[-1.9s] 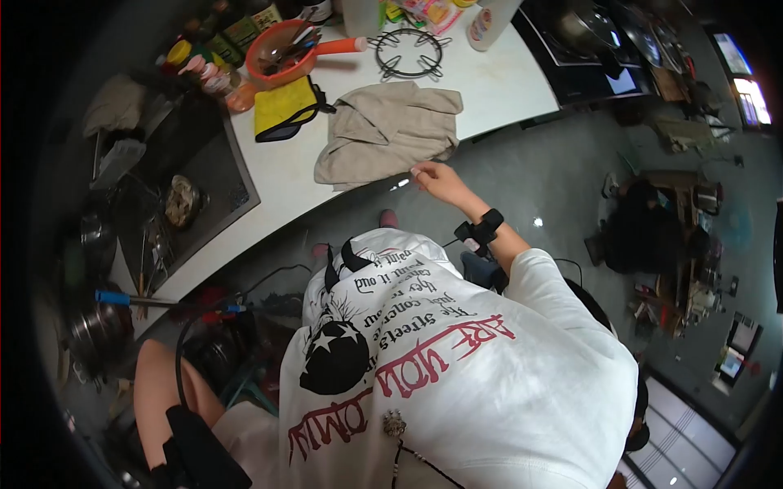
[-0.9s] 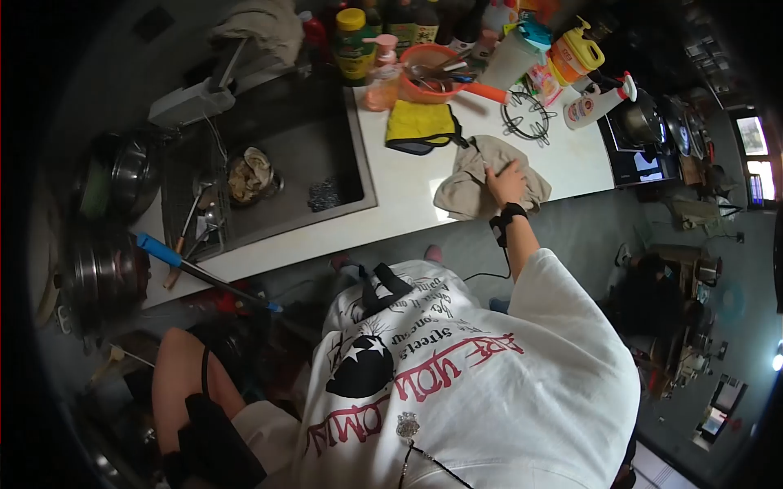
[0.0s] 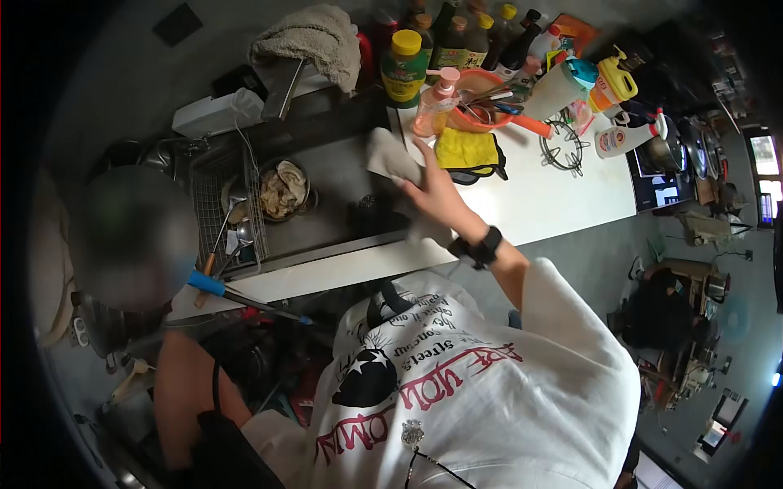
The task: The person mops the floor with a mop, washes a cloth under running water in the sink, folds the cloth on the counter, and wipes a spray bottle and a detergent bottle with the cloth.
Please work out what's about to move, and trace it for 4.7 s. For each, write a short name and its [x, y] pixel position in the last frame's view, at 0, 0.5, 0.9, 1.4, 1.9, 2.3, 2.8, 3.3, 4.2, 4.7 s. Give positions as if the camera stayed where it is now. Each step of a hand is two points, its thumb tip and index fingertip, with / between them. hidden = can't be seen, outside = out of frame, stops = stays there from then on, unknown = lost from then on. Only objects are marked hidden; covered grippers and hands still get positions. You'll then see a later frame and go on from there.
beige cleaning cloth: [401, 177] [374, 130] [376, 135] [373, 134] [369, 130] [348, 143] [323, 162] [347, 151] [334, 164] [317, 153]
left hand: outside outside outside [321, 182]/[347, 190] [171, 409]/[174, 341] [191, 306]/[213, 311] [289, 162]/[318, 147] [325, 145]/[332, 143] [300, 157]/[327, 145] [315, 149]/[310, 155]
right hand: [402, 180]/[416, 135] [364, 103]/[372, 77] [373, 106]/[373, 87] [362, 111]/[373, 90] [370, 113]/[372, 84] [349, 148]/[352, 130] [327, 170]/[323, 146] [339, 146]/[352, 138] [336, 142]/[347, 133] [318, 145]/[330, 160]

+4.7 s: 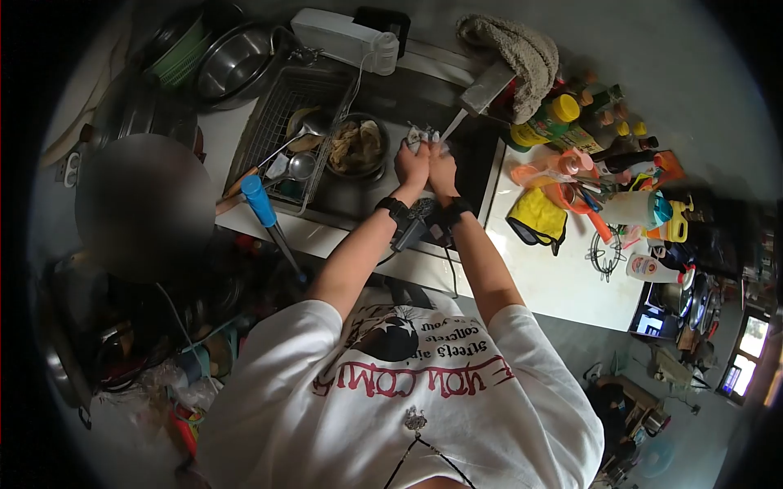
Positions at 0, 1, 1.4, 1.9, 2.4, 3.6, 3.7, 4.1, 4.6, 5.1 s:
beige cleaning cloth: [423, 139] [446, 171] [441, 173] [415, 192] [422, 182] [416, 174] [417, 176] [407, 183] [441, 166] [424, 167]
left hand: [427, 137]/[416, 138] [447, 164]/[443, 166] [439, 141]/[433, 143] [444, 140]/[424, 145] [401, 127]/[401, 128] [401, 152]/[417, 156] [396, 158]/[413, 159] [377, 156]/[408, 164] [453, 162]/[435, 141] [413, 141]/[407, 143]
right hand: [434, 136]/[430, 154] [454, 157]/[453, 164] [455, 162]/[457, 155] [441, 182]/[453, 164] [454, 148]/[466, 151] [451, 148]/[421, 151] [451, 145]/[422, 147] [431, 146]/[428, 153] [462, 141]/[455, 142] [447, 139]/[442, 159]

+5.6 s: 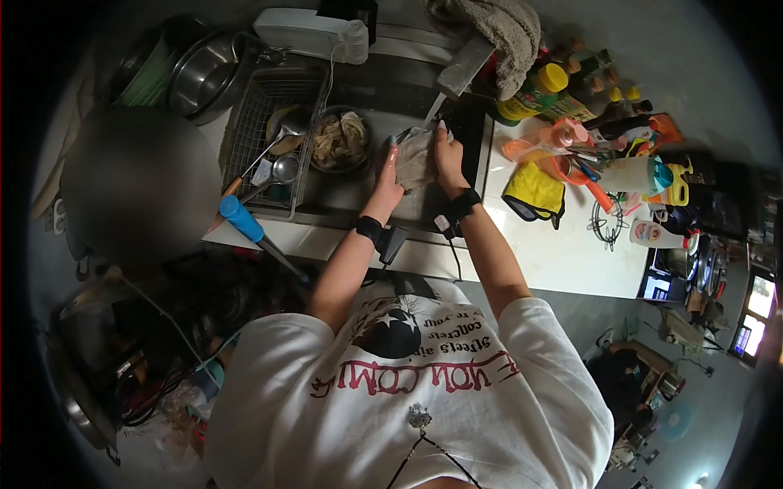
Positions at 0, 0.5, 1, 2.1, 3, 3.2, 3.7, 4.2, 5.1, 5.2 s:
beige cleaning cloth: [416, 159] [412, 159] [420, 154] [408, 166] [422, 185] [425, 190] [447, 171] [415, 172] [436, 134] [443, 134]
left hand: [387, 140]/[401, 137] [411, 125]/[410, 117] [409, 113]/[415, 116] [394, 157]/[411, 158] [393, 160]/[389, 161] [415, 160]/[410, 160] [451, 163]/[441, 161] [385, 163]/[393, 148] [432, 153]/[424, 139] [422, 146]/[418, 137]
right hand: [440, 125]/[436, 134] [413, 126]/[411, 144] [431, 139]/[411, 140] [415, 133]/[423, 132] [461, 147]/[468, 157] [452, 172]/[457, 178] [430, 198]/[430, 167] [436, 154]/[452, 146] [438, 116]/[458, 122] [476, 109]/[479, 123]

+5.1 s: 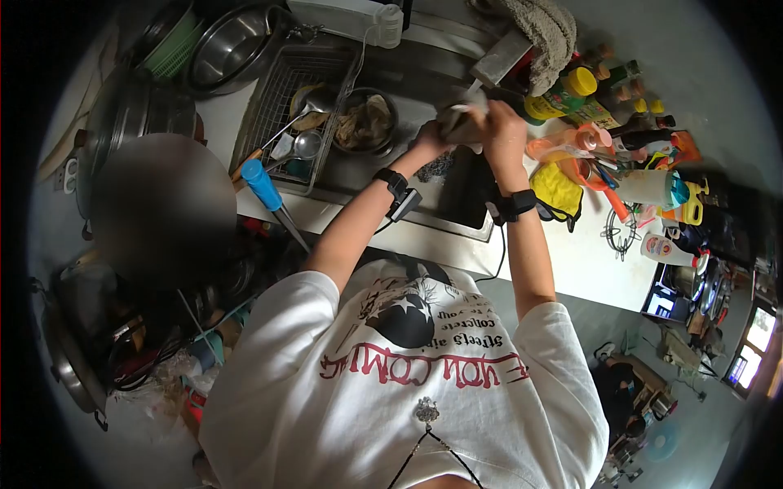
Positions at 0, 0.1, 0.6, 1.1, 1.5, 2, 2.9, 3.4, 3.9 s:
beige cleaning cloth: [464, 123] [471, 124] [454, 125] [435, 145] [445, 150] [452, 155] [439, 142] [439, 140] [434, 130]
left hand: [457, 142]/[450, 128] [448, 134]/[445, 125] [450, 121]/[455, 105] [442, 147]/[421, 110] [453, 119]/[449, 118] [464, 125]/[461, 116] [418, 126]/[443, 134] [418, 116]/[440, 118] [436, 110]/[438, 114]
right hand: [469, 105]/[488, 113] [506, 103]/[508, 117] [471, 117]/[442, 114] [450, 119]/[428, 121] [446, 123]/[443, 142] [460, 126]/[433, 129] [466, 120]/[467, 118] [461, 137]/[463, 123] [449, 114]/[439, 128]

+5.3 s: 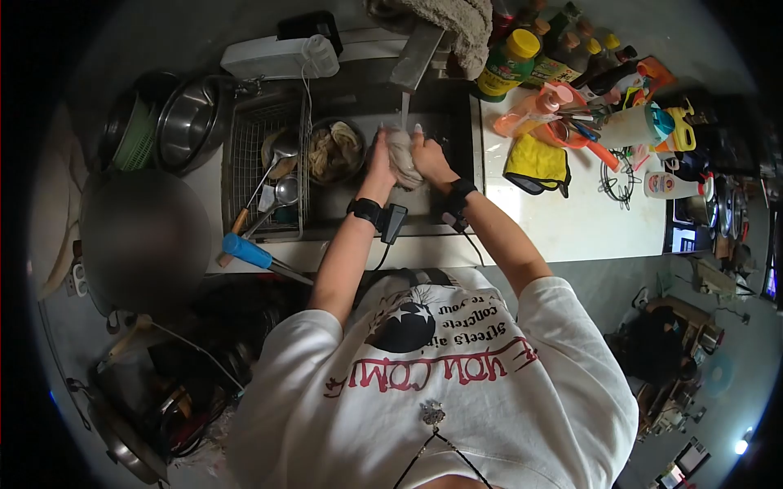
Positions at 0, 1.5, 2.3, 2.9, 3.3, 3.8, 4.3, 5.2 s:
beige cleaning cloth: [403, 158] [411, 153] [410, 170] [405, 164] [434, 172] [428, 178] [415, 183] [414, 189]
left hand: [381, 122]/[400, 124] [375, 125]/[400, 123] [394, 139]/[402, 142] [376, 131]/[392, 130] [439, 189]/[439, 146] [446, 181]/[438, 159] [403, 156]/[413, 155] [396, 159]/[409, 157]
right hand: [418, 123]/[417, 146] [446, 132]/[433, 139] [451, 84]/[452, 87] [427, 149]/[411, 160] [444, 144]/[421, 148] [432, 158]/[414, 158] [424, 163]/[425, 169] [417, 170]/[423, 172]

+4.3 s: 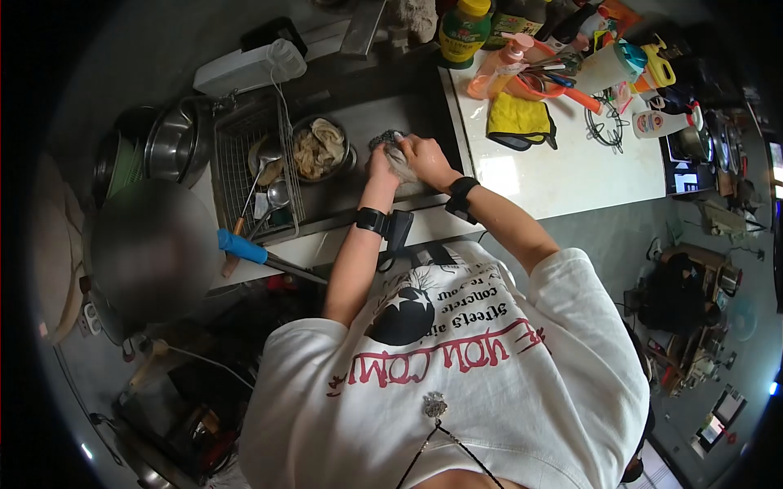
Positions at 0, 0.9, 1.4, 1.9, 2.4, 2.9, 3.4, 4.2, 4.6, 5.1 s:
beige cleaning cloth: [399, 159] [398, 165] [401, 137] [413, 182] [395, 166] [385, 185] [390, 181] [391, 165] [394, 180] [377, 172]
left hand: [382, 136]/[393, 134] [376, 139]/[388, 135] [393, 134]/[373, 112] [421, 194]/[427, 174] [372, 139]/[376, 136] [368, 156]/[384, 154] [362, 147]/[386, 144] [363, 128]/[370, 143] [372, 148]/[373, 161] [341, 148]/[353, 146]
right hand: [401, 136]/[405, 142] [396, 144]/[404, 146] [414, 110]/[396, 117] [399, 142]/[389, 152] [404, 146]/[402, 143] [389, 168]/[376, 150] [397, 165]/[389, 140] [403, 132]/[396, 151] [393, 150]/[400, 166] [387, 161]/[397, 150]

